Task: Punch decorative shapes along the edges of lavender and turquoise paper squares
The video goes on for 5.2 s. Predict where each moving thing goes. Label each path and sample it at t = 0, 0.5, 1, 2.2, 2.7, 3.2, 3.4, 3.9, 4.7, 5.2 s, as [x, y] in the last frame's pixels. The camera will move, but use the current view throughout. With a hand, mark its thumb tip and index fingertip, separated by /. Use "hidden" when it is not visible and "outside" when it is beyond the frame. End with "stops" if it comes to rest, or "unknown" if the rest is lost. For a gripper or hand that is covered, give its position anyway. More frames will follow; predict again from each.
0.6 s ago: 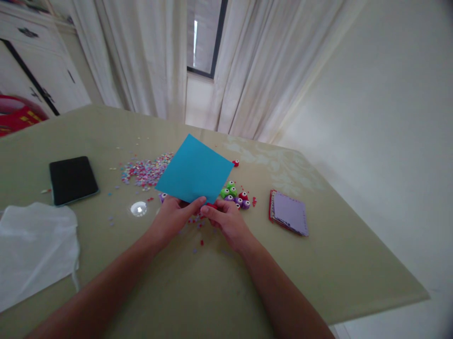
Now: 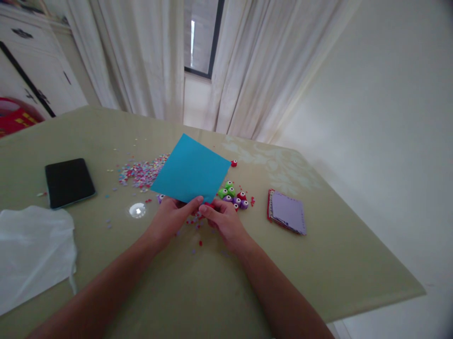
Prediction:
turquoise paper square: [191, 171] [177, 166] [187, 167] [181, 165] [187, 167] [191, 168] [192, 169] [195, 171] [193, 171] [182, 163]
purple craft punch: [228, 200] [228, 200] [228, 200] [212, 198] [213, 197] [207, 203] [207, 204] hidden hidden [216, 208]
left hand: [203, 196]/[197, 205] [194, 190]/[186, 207] [195, 191]/[189, 200] [198, 191]/[193, 195] [202, 195]/[198, 200] [203, 196]/[197, 202] [203, 197]/[199, 207] [204, 199]/[198, 212] [205, 198]/[200, 210] [197, 190]/[191, 204]
right hand: [197, 204]/[199, 213] [195, 218]/[197, 214] [227, 203]/[224, 200] [212, 196]/[213, 193] [211, 197]/[215, 193] [205, 201]/[207, 200] [201, 206]/[206, 207] [203, 203]/[206, 210] [203, 200]/[203, 206] [210, 213]/[210, 206]

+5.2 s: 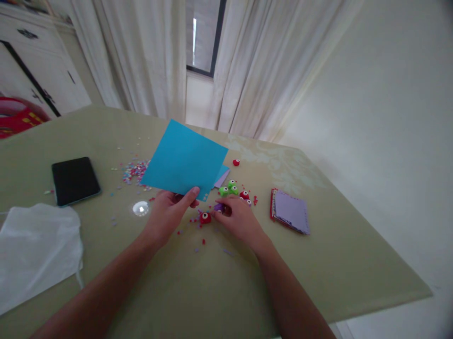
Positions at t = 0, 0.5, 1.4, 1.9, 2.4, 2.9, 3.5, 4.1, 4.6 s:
turquoise paper square: [185, 162] [185, 162] [190, 163] [195, 164] [204, 174] [200, 172] stops
green craft punch: [224, 191] [224, 191] [221, 198] [218, 198] [218, 199] [219, 200] hidden hidden [221, 200]
left hand: [200, 189]/[195, 203] [201, 189]/[198, 204] [203, 191]/[199, 205] [206, 194]/[201, 203] [206, 197]/[202, 202] [212, 200]/[207, 197] stops
right hand: [213, 212]/[213, 205] [223, 195]/[222, 185] [210, 205]/[217, 192] [216, 197]/[217, 194] [214, 196]/[217, 195] [216, 193]/[218, 200] [211, 198]/[213, 206] stops

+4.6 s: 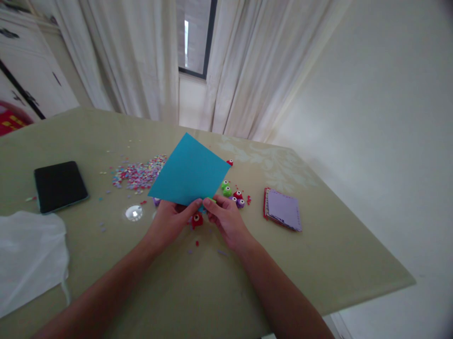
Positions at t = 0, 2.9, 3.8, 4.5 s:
turquoise paper square: [190, 172] hidden [66, 145] [32, 145]
purple craft punch: [208, 210] [208, 210] [156, 209] [158, 210]
green craft punch: [213, 201] [212, 252] [168, 211] [174, 210]
right hand: [202, 199]/[206, 205] [229, 215]/[228, 215] [151, 218]/[160, 202] [130, 187]/[145, 171]

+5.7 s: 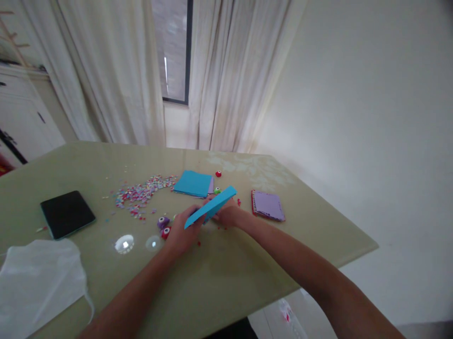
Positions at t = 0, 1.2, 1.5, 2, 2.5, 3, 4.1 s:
turquoise paper square: [210, 206] [178, 186] [180, 188] [187, 188] [192, 191] [201, 192] [202, 193]
purple craft punch: hidden [216, 203] [212, 207] [213, 208] [212, 207] [212, 212] [211, 212]
left hand: [206, 214]/[206, 217] [197, 204]/[193, 221] [198, 208]/[193, 222] [202, 208]/[198, 219] [204, 211]/[199, 224] [205, 212]/[202, 221] [206, 213]/[201, 225]
right hand: [207, 213]/[207, 211] [219, 200]/[217, 200] [215, 204]/[213, 204] [214, 205]/[212, 203] [214, 205]/[213, 208] [210, 209]/[213, 219] [209, 209]/[212, 221]

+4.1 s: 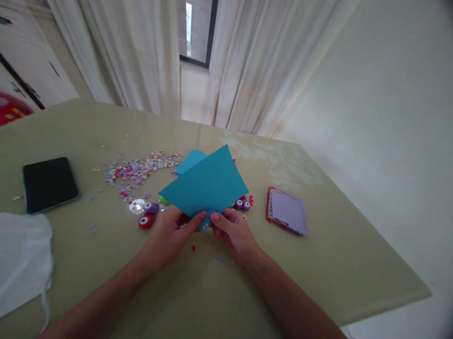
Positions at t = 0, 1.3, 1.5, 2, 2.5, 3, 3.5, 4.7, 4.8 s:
turquoise paper square: [206, 186] [194, 175] [196, 176] [189, 170] [199, 174] [200, 176] [196, 173] [201, 178] [201, 179]
purple craft punch: [213, 215] [205, 224] stops
purple craft punch: hidden [230, 215] [228, 215] [227, 206] [218, 210] [217, 214] [215, 215] [219, 210] [218, 211]
left hand: [207, 214]/[198, 227] [197, 206]/[190, 221] [196, 204]/[190, 217] [193, 199]/[189, 212] [199, 204]/[194, 217] [199, 205]/[195, 217] [198, 204]/[193, 217] [202, 209]/[196, 224] [202, 210]/[196, 224]
right hand: [211, 213]/[213, 224] [219, 215]/[220, 203] [218, 215]/[218, 207] [219, 210]/[221, 197] [213, 215]/[216, 205] [209, 223]/[215, 209] [206, 227]/[214, 209] [212, 218]/[218, 205] [214, 215]/[217, 206]

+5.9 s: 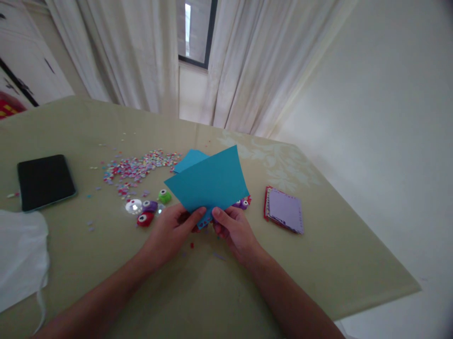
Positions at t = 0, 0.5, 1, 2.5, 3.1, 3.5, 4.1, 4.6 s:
turquoise paper square: [209, 184] [211, 183] [194, 173] [213, 188] [199, 177] stops
left hand: [206, 210]/[201, 223] [207, 210]/[202, 222] [196, 200]/[190, 221] [207, 208]/[204, 214] [200, 202]/[197, 211] [198, 202]/[195, 213] [199, 204]/[194, 218] [200, 205]/[197, 216]
right hand: [213, 207]/[216, 223] [209, 209]/[218, 225] [209, 215]/[212, 210] unknown

